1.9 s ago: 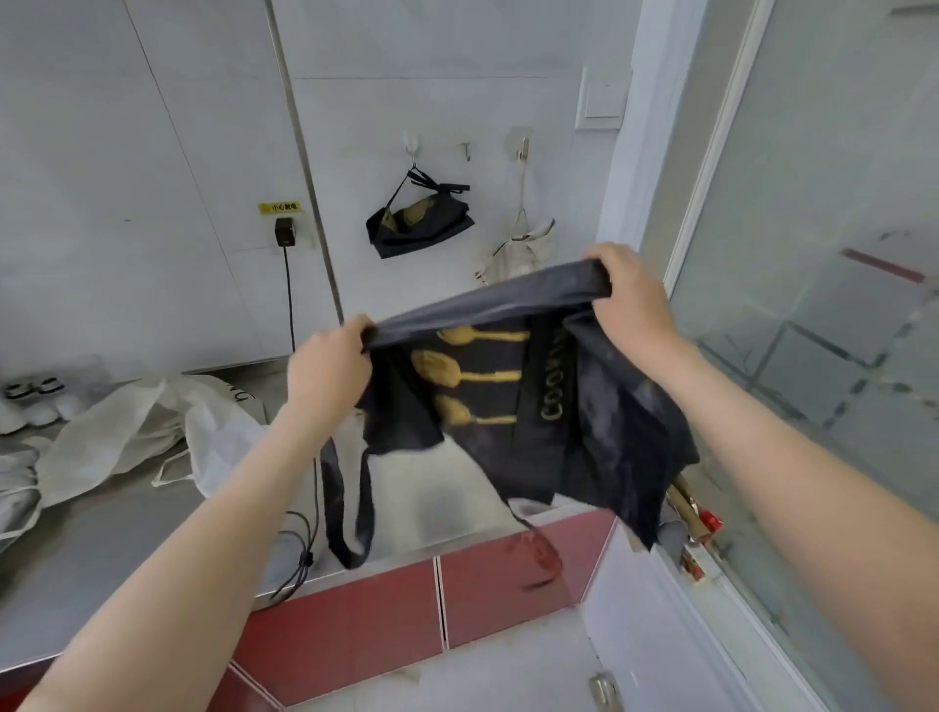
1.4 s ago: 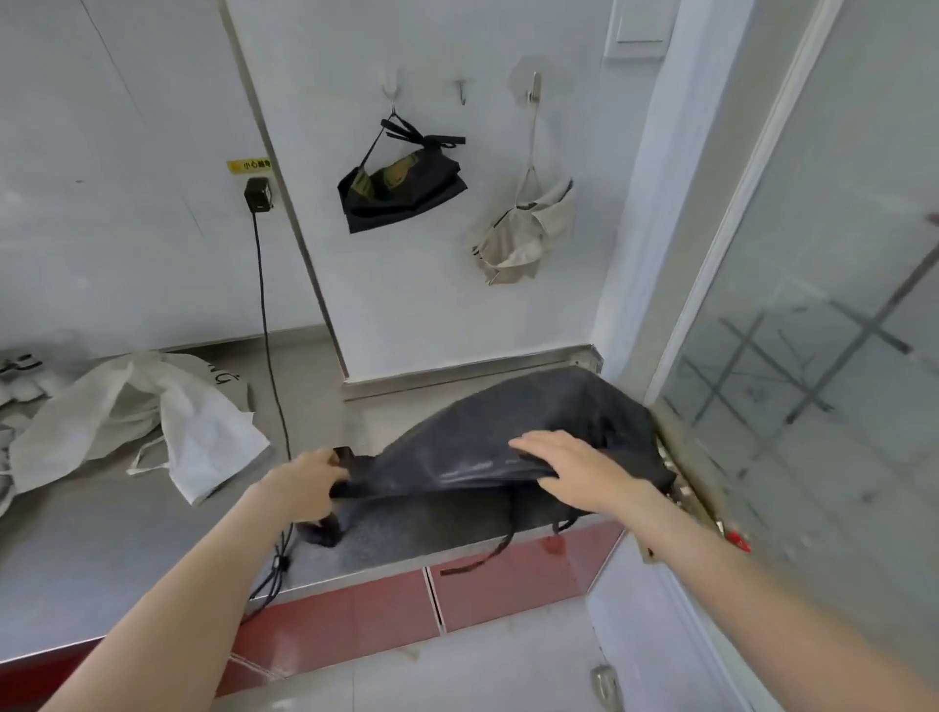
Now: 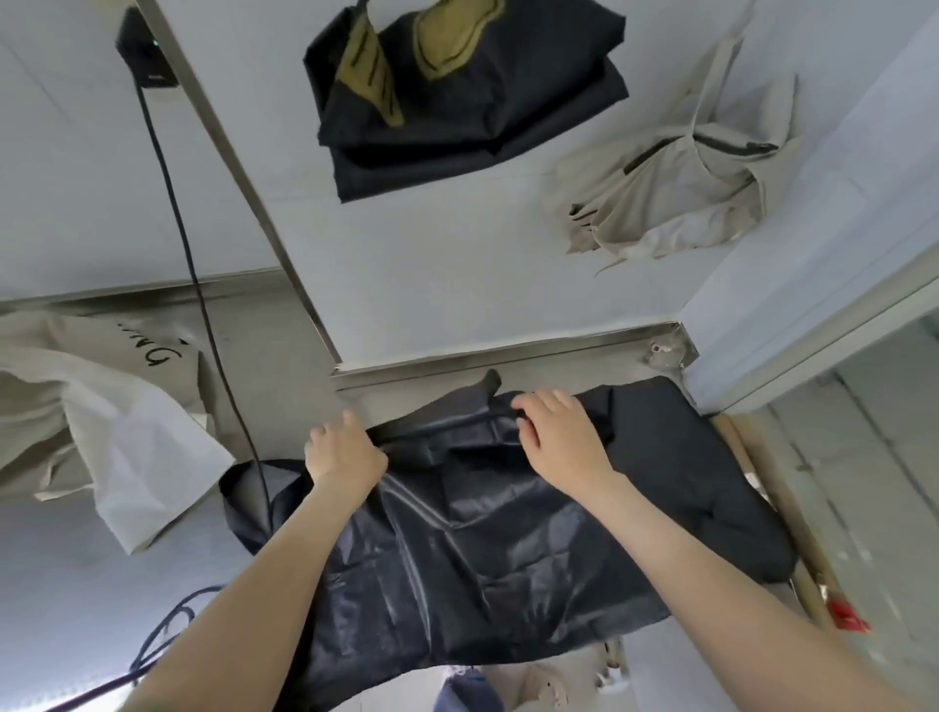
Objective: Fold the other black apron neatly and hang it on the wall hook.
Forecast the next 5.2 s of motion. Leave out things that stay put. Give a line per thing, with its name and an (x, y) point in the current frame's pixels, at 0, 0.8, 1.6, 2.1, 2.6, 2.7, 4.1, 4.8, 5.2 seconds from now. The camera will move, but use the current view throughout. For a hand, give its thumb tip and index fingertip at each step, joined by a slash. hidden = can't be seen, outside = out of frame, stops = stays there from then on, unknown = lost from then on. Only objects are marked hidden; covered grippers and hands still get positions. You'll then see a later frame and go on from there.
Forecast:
black apron with gold utensil print: (506, 543) (481, 541) (480, 518) (482, 522) (490, 512) (493, 538) (539, 571) (495, 503) (495, 508)
left hand: (367, 448)/(350, 421) (433, 418)/(456, 407) (403, 380)/(420, 373) (368, 369)/(366, 376) (381, 344)/(377, 343) (414, 400)/(404, 401) (461, 490)/(461, 511) (390, 392)/(372, 387) (474, 402)/(483, 378)
right hand: (521, 418)/(515, 408) (556, 435)/(535, 386) (512, 385)/(514, 381) (558, 353)/(568, 361) (627, 349)/(625, 347) (632, 400)/(613, 387) (548, 486)/(540, 466) (560, 393)/(562, 383) (623, 379)/(645, 396)

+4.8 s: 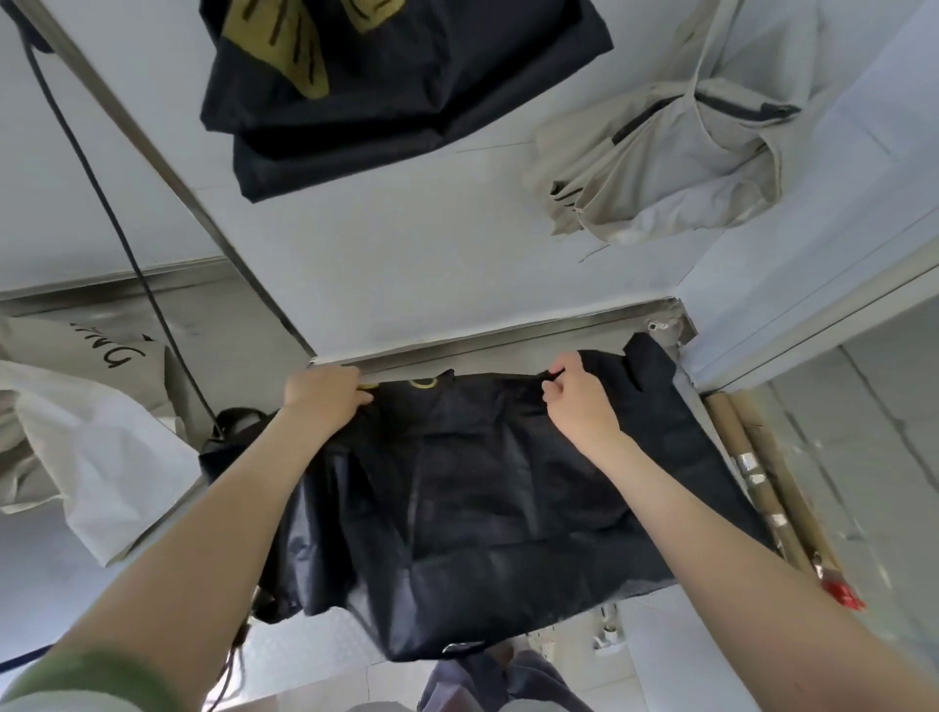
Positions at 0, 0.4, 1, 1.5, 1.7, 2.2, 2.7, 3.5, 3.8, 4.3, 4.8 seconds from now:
black apron with gold utensil print: (484, 499) (484, 503) (493, 483) (485, 448) (487, 439) (511, 475) (528, 523) (524, 490) (532, 476) (521, 483) (521, 487)
left hand: (370, 386)/(352, 381) (459, 394)/(469, 368) (482, 357)/(476, 350) (514, 515)/(516, 454) (475, 493)/(492, 468) (606, 566)/(591, 572) (464, 463)/(436, 465) (336, 463)/(333, 431) (306, 465)/(320, 431) (310, 449)/(302, 460) (230, 446)/(230, 446)
right hand: (550, 382)/(553, 371) (617, 365)/(640, 379) (692, 361)/(667, 365) (649, 463)/(647, 456) (663, 465)/(654, 459) (713, 494)/(707, 471) (705, 461)/(738, 417) (515, 418)/(532, 361) (392, 503)/(415, 425) (420, 479)/(419, 423) (433, 467)/(399, 411)

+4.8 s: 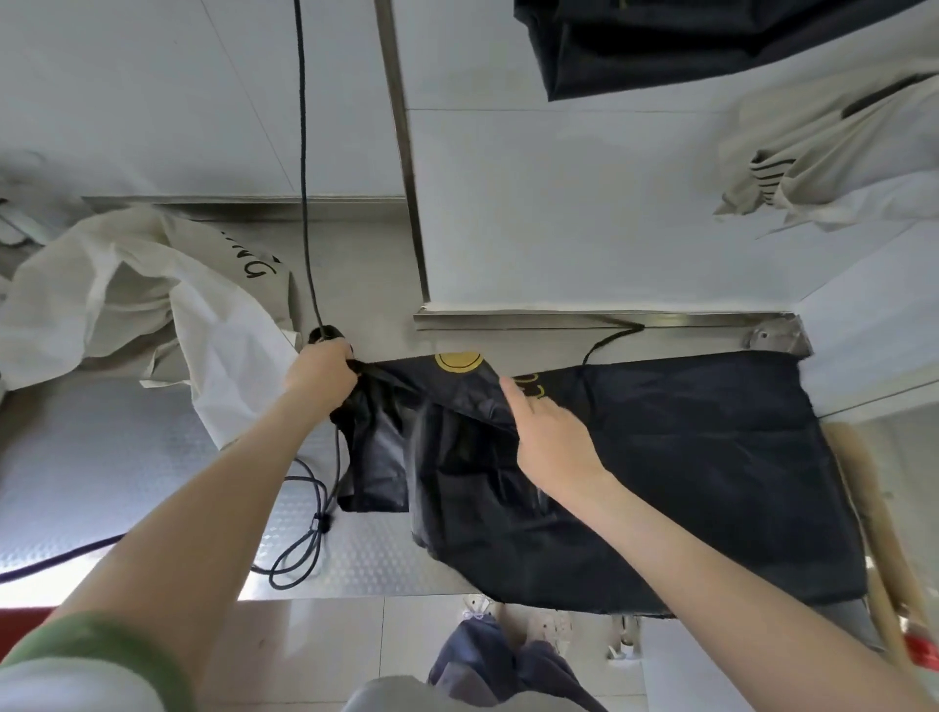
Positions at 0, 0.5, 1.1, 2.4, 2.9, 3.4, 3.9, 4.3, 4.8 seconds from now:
black apron with gold utensil print: (616, 462) (592, 499) (590, 473) (594, 453) (565, 455) (555, 450) (528, 438) (532, 445) (569, 443)
left hand: (343, 368)/(343, 368) (348, 381)/(354, 377) (334, 353)/(307, 397) (356, 381)/(352, 324) (528, 384)/(532, 373) (511, 356)/(512, 337) (608, 510)/(597, 466) (557, 510)/(587, 475) (515, 525)/(555, 491)
right hand: (532, 425)/(509, 366) (553, 416)/(551, 355) (564, 382)/(580, 320) (487, 424)/(496, 431) (624, 438)/(631, 443) (755, 488)/(757, 498) (743, 480)/(729, 507) (744, 518)/(758, 537) (784, 537)/(770, 544)

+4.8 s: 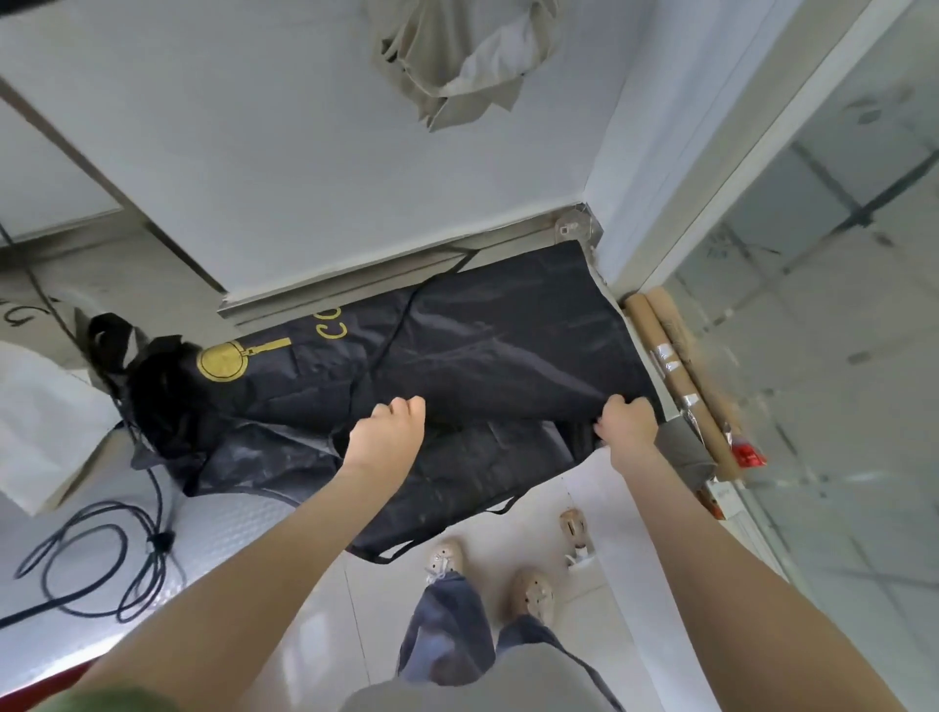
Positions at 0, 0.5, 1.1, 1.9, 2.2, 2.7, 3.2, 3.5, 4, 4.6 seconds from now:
black apron with gold utensil print: (403, 382) (430, 402) (429, 401) (427, 378) (438, 386) (452, 390) (453, 400) (445, 394) (450, 389) (440, 357)
left hand: (369, 474)/(394, 430) (354, 424)/(377, 376) (474, 495)/(450, 453) (420, 428)/(407, 407) (453, 479)/(445, 466) (497, 505)/(474, 482) (525, 486)/(513, 465) (489, 464)/(486, 445) (438, 485)/(458, 449) (402, 387)/(413, 361)
right hand: (614, 399)/(609, 409) (547, 409)/(544, 431) (523, 415)/(545, 412) (592, 392)/(598, 405) (603, 415)/(606, 422) (630, 407)/(622, 409) (644, 405)/(643, 408) (635, 412)/(627, 414) (603, 425)/(610, 432) (555, 401)/(548, 422)

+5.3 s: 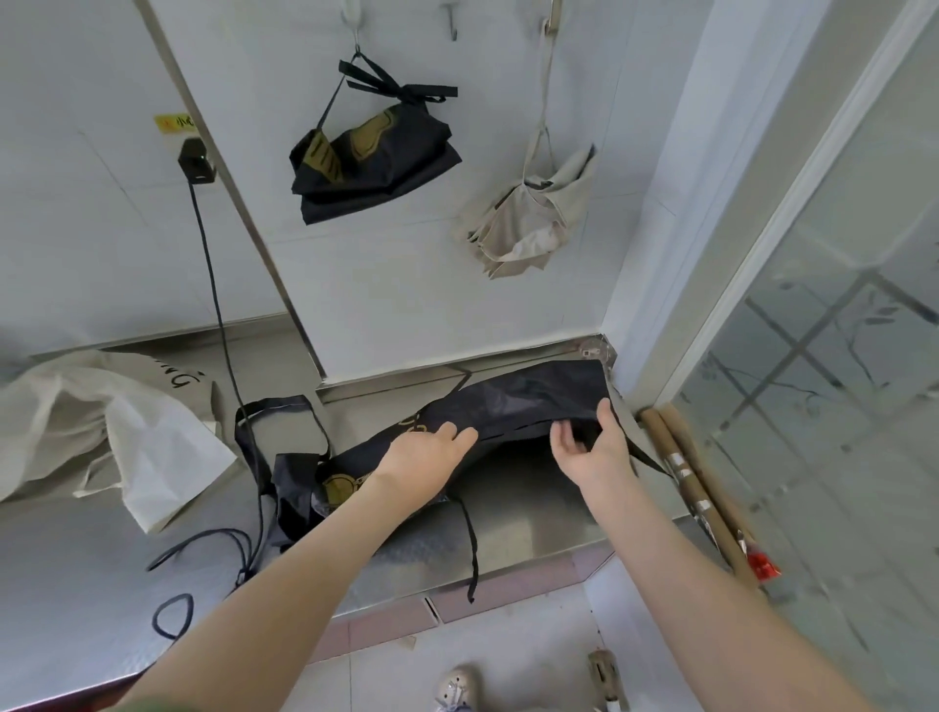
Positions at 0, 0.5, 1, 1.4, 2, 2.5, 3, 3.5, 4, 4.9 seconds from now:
black apron with gold utensil print: (469, 418) (465, 433) (490, 399) (507, 412) (517, 423) (476, 474) (453, 420) (454, 430) (450, 428) (461, 441)
left hand: (430, 457)/(465, 419) (409, 470)/(417, 458) (427, 410)/(440, 389) (475, 413)/(467, 398) (434, 406)/(443, 405) (368, 392)/(373, 396) (383, 385)/(390, 378) (418, 493)/(414, 433) (315, 464)/(299, 453) (257, 486)/(271, 478)
right hand: (595, 392)/(587, 413) (568, 367)/(553, 376) (607, 303)/(583, 321) (602, 304)/(577, 314) (659, 315)/(649, 346) (597, 355)/(577, 377) (557, 367)/(547, 378) (478, 458)/(480, 423) (501, 476)/(517, 451) (445, 518)/(430, 491)

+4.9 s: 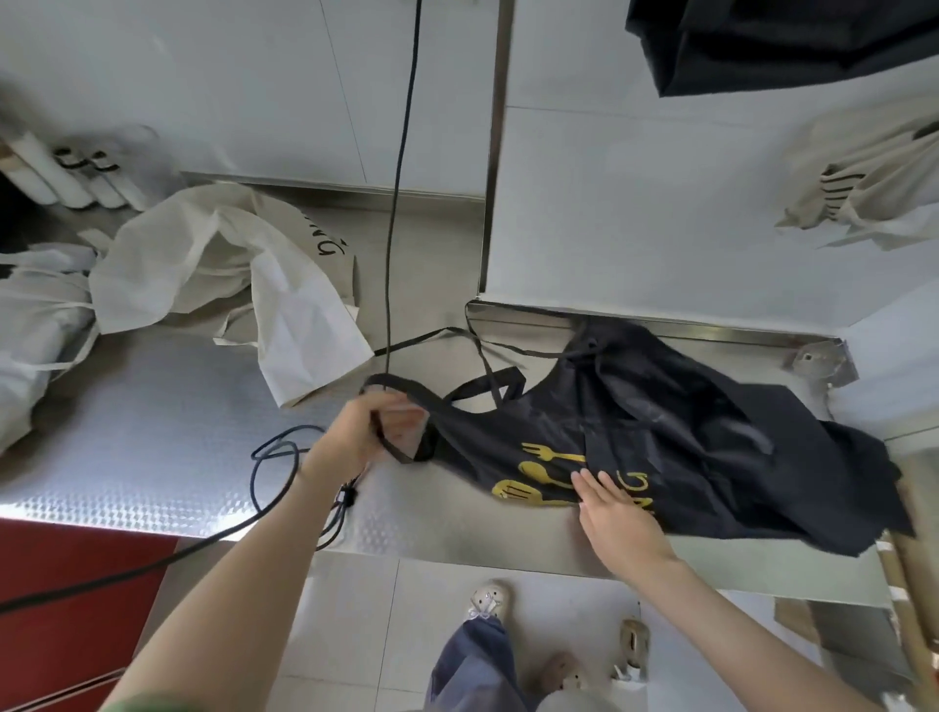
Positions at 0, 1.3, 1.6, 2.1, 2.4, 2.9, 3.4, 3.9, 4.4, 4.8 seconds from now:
black apron with gold utensil print: (646, 433) (672, 451) (679, 453) (683, 451) (671, 449) (668, 455) (681, 453) (674, 460) (667, 464) (662, 461)
left hand: (401, 405)/(418, 402) (474, 433)/(449, 413) (488, 439)/(484, 424) (453, 438)/(472, 422) (418, 471)/(406, 465) (416, 405)/(421, 451) (448, 456)/(441, 426) (466, 432)/(449, 445) (369, 487)/(378, 500) (419, 417)/(419, 459)
right hand: (589, 504)/(575, 465) (518, 438)/(500, 409) (495, 441)/(486, 434) (520, 424)/(518, 426) (515, 467)/(500, 423) (523, 449)/(524, 444) (550, 456)/(558, 446) (543, 479)/(551, 468) (519, 454)/(523, 449) (517, 445)/(515, 447)

